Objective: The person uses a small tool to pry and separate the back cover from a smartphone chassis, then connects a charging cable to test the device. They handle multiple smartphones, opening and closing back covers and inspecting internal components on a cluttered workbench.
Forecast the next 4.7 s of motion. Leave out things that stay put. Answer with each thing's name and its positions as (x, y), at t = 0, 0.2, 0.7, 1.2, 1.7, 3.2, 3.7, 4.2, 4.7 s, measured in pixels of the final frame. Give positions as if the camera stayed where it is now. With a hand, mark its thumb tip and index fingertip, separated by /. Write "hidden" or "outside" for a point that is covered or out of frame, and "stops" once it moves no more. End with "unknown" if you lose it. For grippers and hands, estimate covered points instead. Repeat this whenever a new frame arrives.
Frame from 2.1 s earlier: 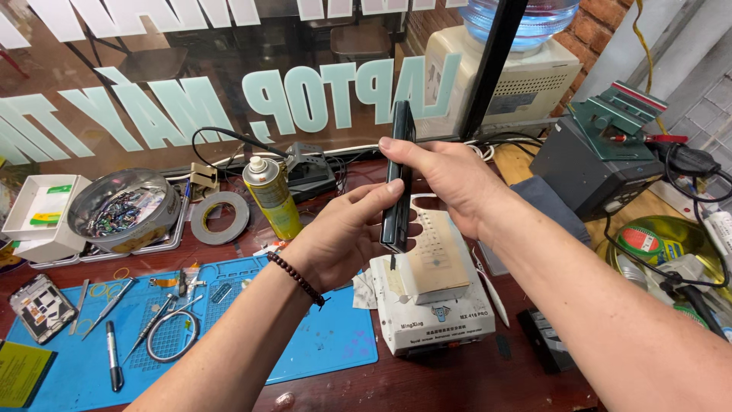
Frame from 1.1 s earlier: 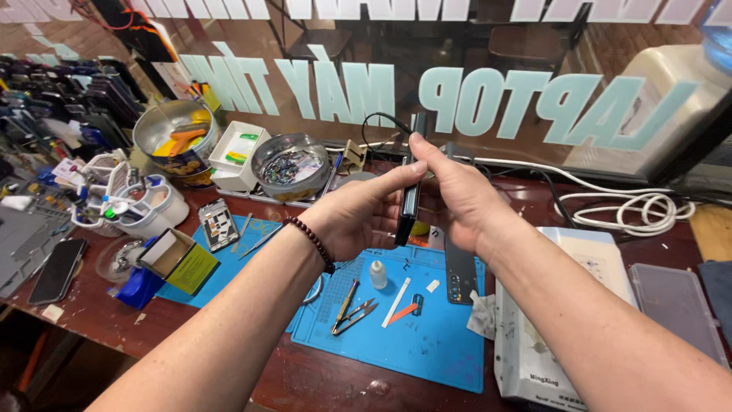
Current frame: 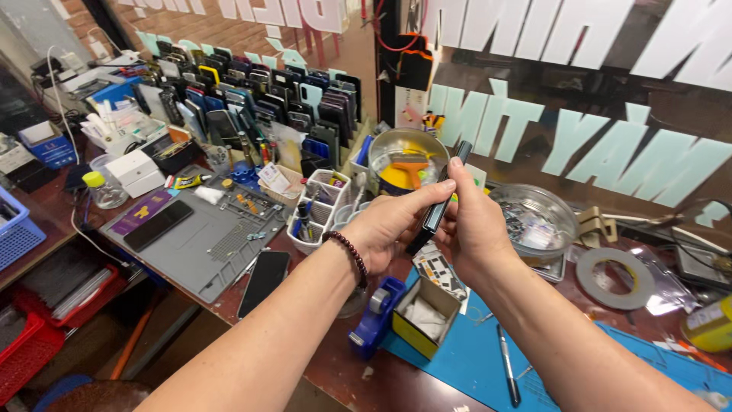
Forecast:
dark foldable smartphone: (440, 200) (379, 181) (289, 134) (260, 107) (214, 82) (56, 96) (67, 107) (84, 110) (91, 109)
black charging cable: hidden hidden hidden (77, 206) (77, 206) (78, 212) (94, 224) stops
left hand: (447, 184)/(457, 213) (381, 174)/(391, 194) (283, 139)/(296, 148) (251, 109)/(266, 122) (206, 85)/(218, 100) (54, 162)/(44, 171) (62, 175)/(61, 181) stops
right hand: (459, 163)/(445, 193) (395, 150)/(389, 173) (283, 115)/(302, 117) (251, 91)/(275, 91) (204, 67)/(227, 67) (53, 81)/(56, 94) (65, 91)/(66, 105) (82, 94)/(80, 110) (88, 93)/(86, 108)

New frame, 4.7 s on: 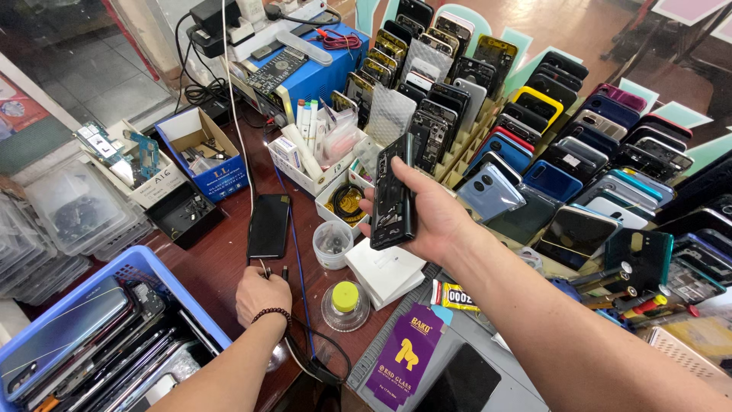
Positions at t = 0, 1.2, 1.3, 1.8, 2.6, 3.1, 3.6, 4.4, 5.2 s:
dark foldable smartphone: (393, 191) (299, 190) (316, 170) (359, 173) (333, 170) (311, 134) (325, 137) (378, 145) (436, 130)
black charging cable: (318, 349) (277, 273) (281, 256) (286, 222) (272, 208) (292, 232) (291, 205) (305, 200) (317, 222)
left hand: (274, 273)/(263, 268) (272, 124)/(277, 133) (255, 107)/(266, 127) (301, 119)/(329, 156) (242, 94)/(265, 115) (272, 174)/(266, 165) (289, 140)/(273, 140) (331, 87)/(347, 104) (365, 149)/(362, 169)
right hand: (399, 160)/(375, 181) (296, 168)/(269, 180) (314, 143)/(281, 157) (375, 134)/(323, 150) (339, 137)/(303, 149) (323, 102)/(277, 123) (337, 104)/(288, 128) (405, 109)/(344, 111) (480, 94)/(434, 99)

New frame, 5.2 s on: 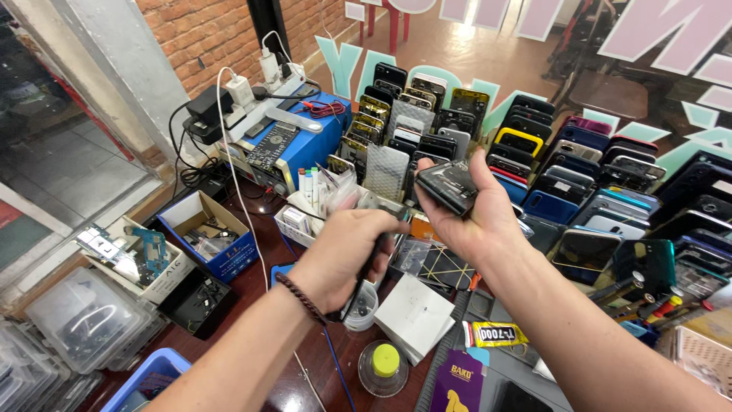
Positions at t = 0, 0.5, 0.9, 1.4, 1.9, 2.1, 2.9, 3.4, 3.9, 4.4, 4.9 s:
dark foldable smartphone: (450, 187) (449, 198) (457, 184) (444, 186) (387, 201) (367, 199) (347, 204) (344, 211) (358, 207) (384, 220) (378, 224)
black charging cable: (352, 292) (356, 299) (382, 225) (355, 309) (355, 331) (349, 338) (332, 359) (337, 359) (334, 361) (344, 356) (354, 367)
left hand: (395, 219)/(395, 237) (411, 226)/(415, 232) (411, 231)/(413, 243) (406, 241)/(402, 253) (393, 206)/(385, 199) (371, 200)/(353, 191) (352, 214)/(345, 207) (327, 221)/(345, 219) (360, 227)/(362, 224) (359, 226)/(369, 212) (375, 240)/(372, 226)
right hand: (484, 152)/(442, 160) (468, 167)/(435, 172) (461, 159)/(440, 160) (440, 168)/(422, 165) (416, 169)/(368, 183) (385, 176)/(356, 181) (337, 250)/(334, 219) (371, 227)/(362, 218) (367, 209)/(354, 213) (386, 202)/(364, 214) (354, 224)/(365, 205)

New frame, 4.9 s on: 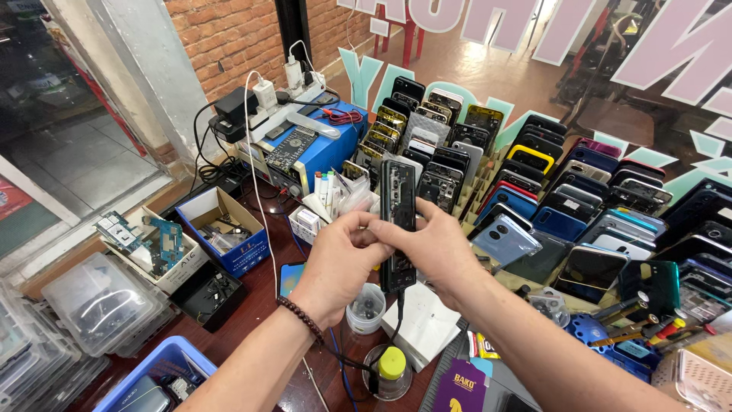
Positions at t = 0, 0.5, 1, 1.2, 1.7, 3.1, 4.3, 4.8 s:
dark foldable smartphone: (398, 225) (388, 207) (395, 203) (396, 203) (383, 212) (378, 210) (385, 210) (373, 205)
black charging cable: (368, 360) (354, 365) (363, 364) (367, 364) (369, 354) stops
left hand: (395, 240)/(392, 228) (380, 225)/(398, 203) (353, 200)/(390, 199) (346, 202)/(377, 201) (324, 181)/(326, 194) (396, 226)/(399, 216) (308, 223)/(312, 234) (345, 210)/(337, 192)
right hand: (377, 224)/(386, 207) (393, 203)/(379, 194) (429, 196)/(399, 197) (431, 194)/(404, 195) (409, 202)/(393, 199) (405, 204)/(385, 208) (372, 208)/(396, 185) (363, 223)/(384, 182)

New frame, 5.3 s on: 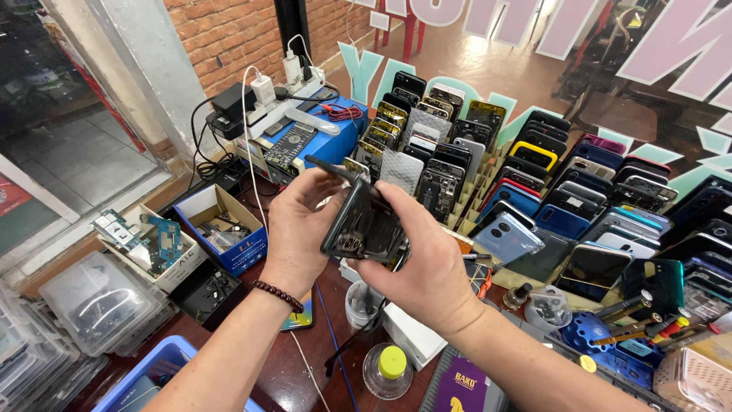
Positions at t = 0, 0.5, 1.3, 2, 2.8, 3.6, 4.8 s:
dark foldable smartphone: (360, 217) (348, 220) (361, 168) (364, 195) (373, 198) (372, 201) (361, 201)
black charging cable: (355, 338) (385, 329) (343, 319) (335, 331) (346, 350) (347, 352) (355, 341)
left hand: (347, 192)/(345, 172) (346, 195)/(345, 175) (337, 187)/(344, 174) (337, 203)/(349, 195) (330, 175)/(381, 196) (331, 181)/(378, 199) (330, 190)/(341, 180)
right hand: (360, 263)/(384, 185) (355, 265)/(373, 192) (368, 193)/(373, 154) (384, 195)/(368, 184) (414, 186)/(386, 186) (403, 188)/(383, 190) (347, 211)/(370, 170)

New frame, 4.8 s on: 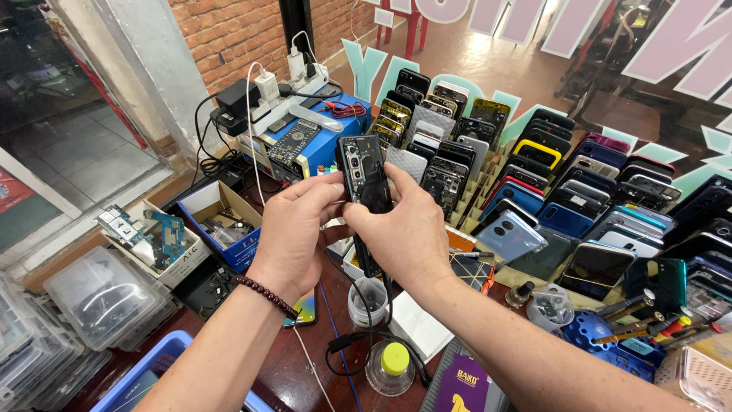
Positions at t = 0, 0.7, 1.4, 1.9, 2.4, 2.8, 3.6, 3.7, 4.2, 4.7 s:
dark foldable smartphone: (367, 197) (366, 198) (361, 202) (367, 203) (366, 204) (365, 204) (359, 209) (357, 210) (354, 216) (386, 213)
black charging cable: (360, 336) (361, 328) (361, 327) (360, 331) (361, 332) (361, 332) (348, 335) (345, 336) (344, 352) (378, 347)
left hand: (336, 186)/(347, 176) (351, 203)/(353, 199) (349, 206)/(355, 203) (330, 197)/(355, 193) (332, 194)/(353, 195) (350, 203)/(353, 204) (351, 201)/(347, 207) (349, 203)/(345, 209) (318, 183)/(310, 179) (345, 195)/(354, 194)
right hand: (353, 206)/(376, 166) (349, 213)/(388, 169) (344, 219)/(385, 174) (357, 219)/(392, 173) (359, 221)/(391, 177) (355, 223)/(390, 178) (350, 219)/(380, 175) (349, 220)/(377, 178) (379, 195)/(359, 198) (416, 180)/(381, 202)

